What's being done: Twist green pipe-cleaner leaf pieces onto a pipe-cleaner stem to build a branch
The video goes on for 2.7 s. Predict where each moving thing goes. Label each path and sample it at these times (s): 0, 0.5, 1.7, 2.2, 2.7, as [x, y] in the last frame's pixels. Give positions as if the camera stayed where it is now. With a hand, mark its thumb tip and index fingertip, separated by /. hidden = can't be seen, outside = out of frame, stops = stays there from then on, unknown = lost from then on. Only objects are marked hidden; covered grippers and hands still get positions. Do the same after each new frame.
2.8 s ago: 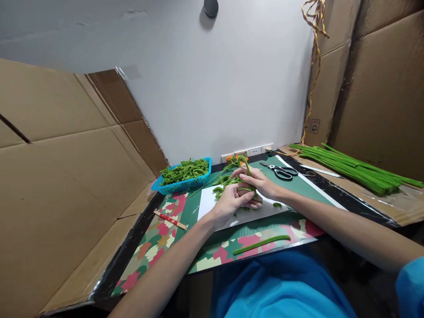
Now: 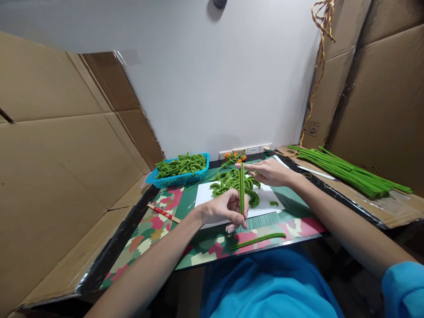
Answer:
long folded green pipe cleaner: [242, 190] [242, 181] [252, 180] [250, 185] [250, 188]
left hand: [244, 220]/[243, 216] [249, 201]/[251, 195] [251, 197]/[251, 203] [253, 193]/[254, 199] [255, 197]/[255, 203]
right hand: [254, 173]/[236, 162] [257, 161]/[247, 155] [255, 153]/[247, 161] [251, 158]/[244, 164] [250, 160]/[245, 166]

